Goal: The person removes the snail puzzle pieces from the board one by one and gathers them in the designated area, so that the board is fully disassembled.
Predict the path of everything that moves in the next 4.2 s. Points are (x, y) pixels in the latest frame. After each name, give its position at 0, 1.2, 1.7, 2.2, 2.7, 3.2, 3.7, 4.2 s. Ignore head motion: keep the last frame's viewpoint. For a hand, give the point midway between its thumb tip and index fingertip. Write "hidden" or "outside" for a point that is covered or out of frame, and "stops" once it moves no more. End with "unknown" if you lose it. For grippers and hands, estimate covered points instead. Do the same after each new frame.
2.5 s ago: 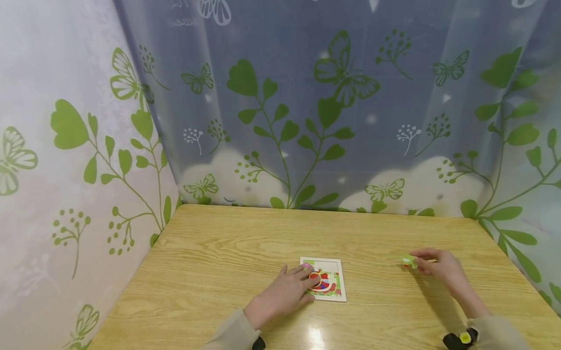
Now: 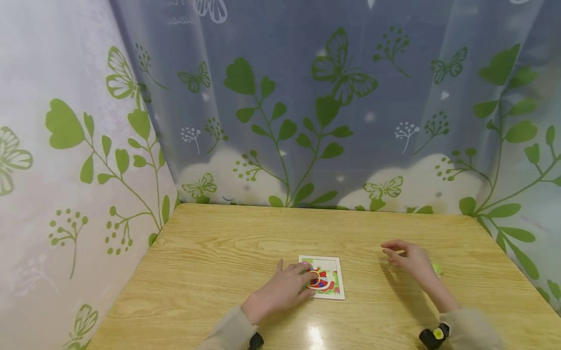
right hand: (377, 244) (328, 247) (314, 252) (310, 256) (308, 257) (308, 254) (306, 256) (310, 251)

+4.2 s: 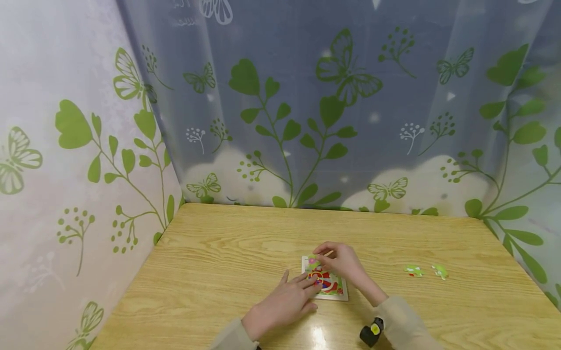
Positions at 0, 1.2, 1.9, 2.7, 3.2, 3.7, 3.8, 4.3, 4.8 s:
green puzzle piece with pink flower: (314, 262) (345, 258) (375, 254) (389, 261) (388, 265) stops
right hand: (313, 251) (343, 246) (371, 244) (384, 251) (385, 256) (383, 258) (383, 258) (385, 249) (377, 246)

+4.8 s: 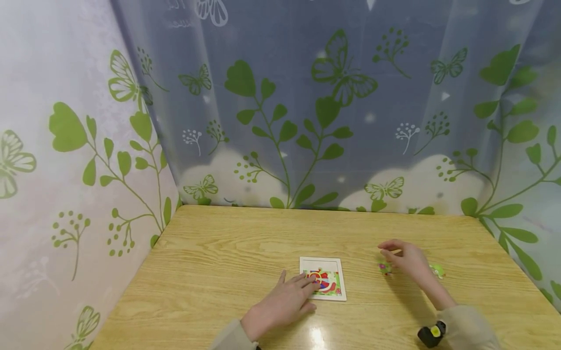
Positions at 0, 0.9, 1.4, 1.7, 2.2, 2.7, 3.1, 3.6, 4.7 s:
red, white and green puzzle piece: (333, 277) (333, 277) (333, 277) (333, 277) (334, 278) (332, 276) (333, 275) (334, 271) (356, 263)
right hand: (375, 246) (345, 253) (335, 261) (333, 264) (332, 265) (332, 267) (332, 267) (334, 261) (356, 252)

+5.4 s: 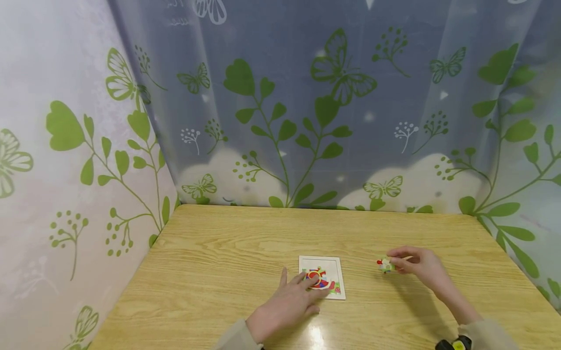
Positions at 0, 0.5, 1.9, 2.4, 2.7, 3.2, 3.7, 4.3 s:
red, white and green puzzle piece: (385, 263) (408, 270) (444, 289) stops
right hand: (383, 252) (405, 260) (435, 275) (437, 270) (431, 261) (415, 252) (394, 246) (366, 239)

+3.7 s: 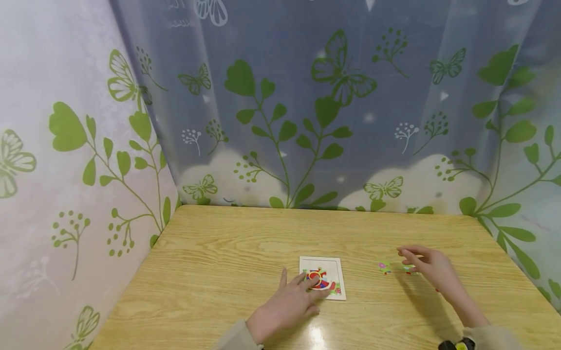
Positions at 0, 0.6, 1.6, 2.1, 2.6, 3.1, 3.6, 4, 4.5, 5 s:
red and yellow snail shell puzzle piece: (321, 276) (321, 276) (321, 276) (321, 276) (320, 275) (320, 274) (326, 266) (330, 260) (340, 258) (355, 260)
right hand: (395, 246) (367, 239) (324, 254) (318, 259) (317, 263) (319, 264) (324, 256) (328, 250) (337, 247) (350, 249)

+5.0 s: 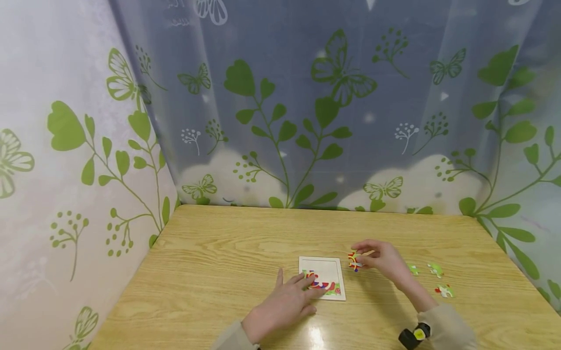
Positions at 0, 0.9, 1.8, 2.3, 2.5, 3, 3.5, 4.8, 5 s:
red and yellow snail shell puzzle piece: (355, 261) (399, 267) (414, 284) (416, 288) stops
left hand: (320, 294) (319, 294) (319, 294) (319, 294) (320, 294) (319, 293) (318, 292) (307, 289) (304, 290)
right hand: (350, 250) (392, 254) (408, 272) (409, 276) (408, 276) (404, 264) (390, 255) (334, 250) (326, 254)

